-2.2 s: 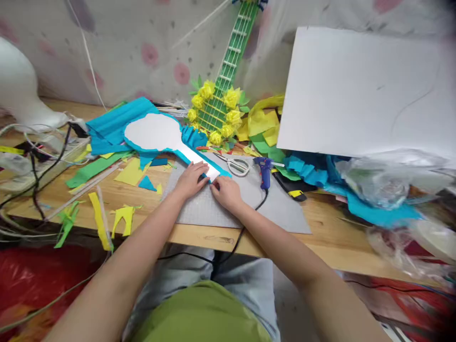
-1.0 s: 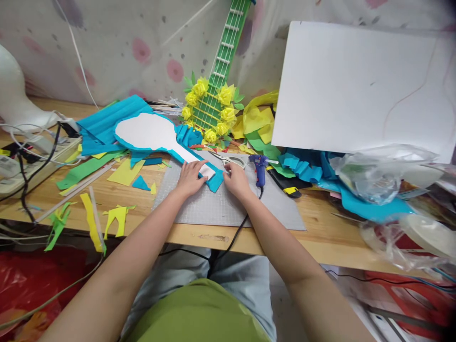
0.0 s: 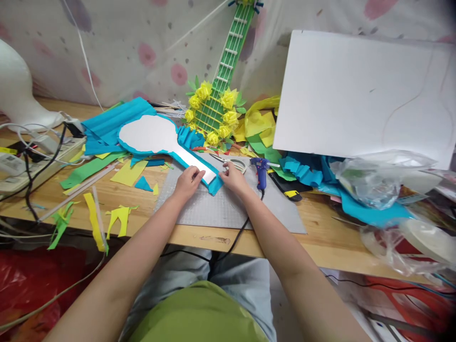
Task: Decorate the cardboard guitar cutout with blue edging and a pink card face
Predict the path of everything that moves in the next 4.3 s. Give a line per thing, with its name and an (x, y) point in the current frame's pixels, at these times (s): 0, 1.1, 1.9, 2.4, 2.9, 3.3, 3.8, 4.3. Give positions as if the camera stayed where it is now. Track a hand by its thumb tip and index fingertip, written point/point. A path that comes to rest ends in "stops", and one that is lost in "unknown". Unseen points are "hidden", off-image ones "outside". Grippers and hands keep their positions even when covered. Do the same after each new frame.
left hand: (202, 171)/(199, 179) (209, 183)/(210, 178) (214, 185)/(209, 178) (210, 186)/(209, 178) (211, 184)/(209, 179) (203, 168)/(204, 173) (219, 174)/(212, 167) (215, 173)/(214, 166)
right hand: (222, 174)/(223, 167) (223, 183)/(216, 185) (218, 177)/(211, 179) (226, 176)/(220, 177) (219, 173)/(216, 173) (217, 173)/(214, 172) (218, 173)/(216, 171) (224, 182)/(218, 185)

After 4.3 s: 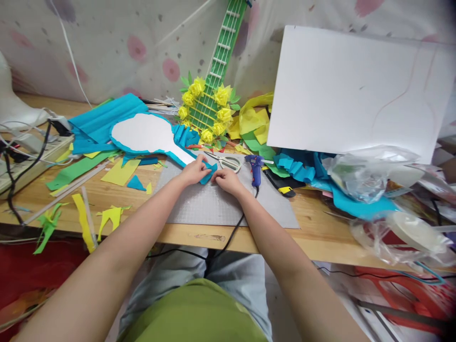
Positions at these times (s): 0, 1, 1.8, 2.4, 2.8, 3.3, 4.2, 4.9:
white cardboard guitar cutout with blue edging: (154, 140) (154, 140) (154, 139) (107, 169) (81, 187) (77, 191) (81, 188) (81, 186)
left hand: (210, 170)/(208, 164) (209, 161)/(207, 162) (194, 174)/(202, 167) (204, 151)/(194, 152) (205, 154)/(194, 155) (206, 157)/(196, 159) (205, 161)/(193, 162) (206, 159)/(197, 154)
right hand: (219, 179)/(213, 183) (225, 172)/(217, 172) (232, 164)/(231, 163) (223, 170)/(230, 168) (215, 171)/(227, 167) (214, 172)/(226, 171) stops

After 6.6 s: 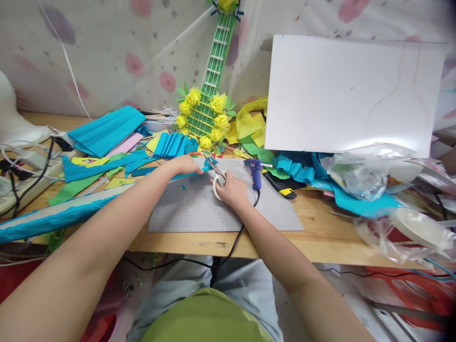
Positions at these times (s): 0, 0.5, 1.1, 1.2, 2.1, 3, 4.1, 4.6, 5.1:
white cardboard guitar cutout with blue edging: (82, 205) (81, 202) (138, 151) (142, 142) (187, 124) (174, 118) (151, 151) stops
white-handled scissors: (219, 175) (221, 175) (226, 174) (226, 173) (228, 176) stops
left hand: (203, 173)/(197, 171) (204, 174)/(194, 170) (196, 177)/(203, 164) (194, 177)/(205, 166) (192, 181)/(208, 187) (194, 167)/(187, 162) (193, 189)/(191, 180) stops
right hand: (213, 180)/(225, 178) (216, 180)/(226, 180) (225, 179)/(232, 176) (226, 180)/(232, 176) (208, 190)/(209, 189) (209, 185)/(212, 184) (200, 182)/(199, 181) (200, 181)/(198, 180) (201, 178)/(201, 176)

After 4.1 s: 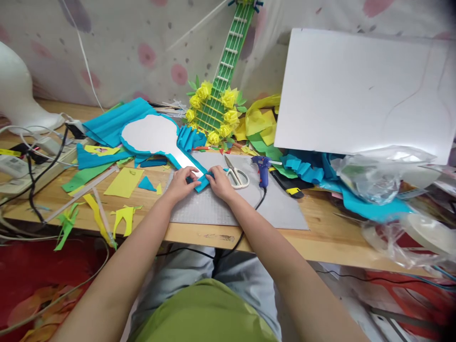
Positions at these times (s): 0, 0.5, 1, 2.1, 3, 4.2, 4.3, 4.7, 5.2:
white cardboard guitar cutout with blue edging: (161, 142) (160, 141) (160, 142) (158, 141) (152, 146) stops
white-handled scissors: (234, 173) (234, 173) (234, 173) (234, 174) (213, 188) stops
left hand: (200, 182)/(198, 173) (198, 181)/(195, 172) (199, 179)/(196, 173) (208, 175)/(205, 177) (192, 191)/(190, 190) (194, 190)/(191, 188) (194, 190)/(191, 188) (194, 188)/(191, 187) (194, 186)/(190, 185)
right hand: (207, 176)/(206, 175) (207, 175)/(205, 174) (208, 172)/(208, 170) (233, 184)/(238, 173) (220, 199)/(216, 186) (213, 199)/(214, 188) stops

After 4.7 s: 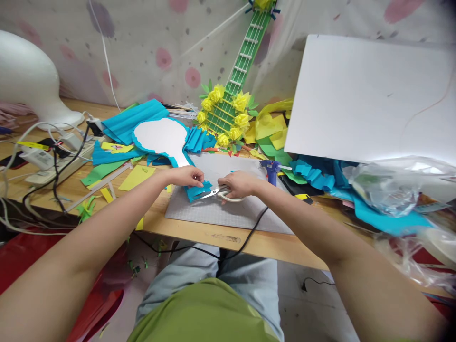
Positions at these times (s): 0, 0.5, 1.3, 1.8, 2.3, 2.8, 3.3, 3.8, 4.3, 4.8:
white-handled scissors: (219, 192) (220, 191) (217, 191) (235, 171) (237, 172) stops
dark blue hot glue gun: (271, 168) (271, 168) (271, 168) (271, 168) (271, 168) (272, 169) (269, 166) (253, 161) (250, 167) (240, 171)
small blue paper offcut strip: hidden hidden (200, 182) (129, 177) stops
left hand: (203, 188)/(200, 186) (203, 186)/(200, 185) (205, 181)/(201, 179) (147, 162)/(148, 162) (192, 195)/(203, 181) (207, 183)/(216, 172) (199, 173)/(205, 170) (213, 182)/(208, 174) (213, 181)/(212, 178) (215, 185)/(211, 177)
right hand: (222, 201)/(223, 189) (224, 199)/(225, 188) (221, 198)/(224, 188) (237, 176)/(241, 173) (243, 175)/(245, 178) (266, 175)/(275, 176) (261, 173)/(260, 172) (248, 165)/(247, 173) (245, 172)/(245, 180) (235, 176)/(244, 183)

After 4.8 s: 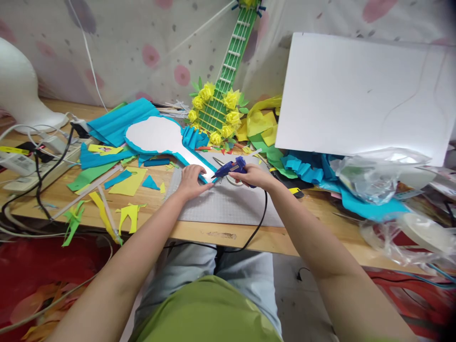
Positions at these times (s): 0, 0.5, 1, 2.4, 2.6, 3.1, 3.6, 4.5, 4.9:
dark blue hot glue gun: (233, 168) (229, 170) (228, 169) (234, 170) (247, 167) (256, 168) (248, 170) (224, 166) (227, 163)
left hand: (209, 183)/(205, 176) (192, 175)/(196, 173) (192, 175)/(196, 173) (193, 185)/(204, 179) (194, 190)/(208, 179) (196, 187)/(209, 174) (188, 166)/(188, 168) (183, 163)/(183, 174) (185, 166)/(184, 167)
right hand: (228, 174)/(238, 180) (225, 176)/(234, 183) (226, 174)/(236, 182) (232, 173)/(236, 182) (245, 169)/(244, 179) (254, 169)/(253, 176) (245, 172)/(246, 183) (222, 173)/(235, 177) (225, 171)/(239, 174)

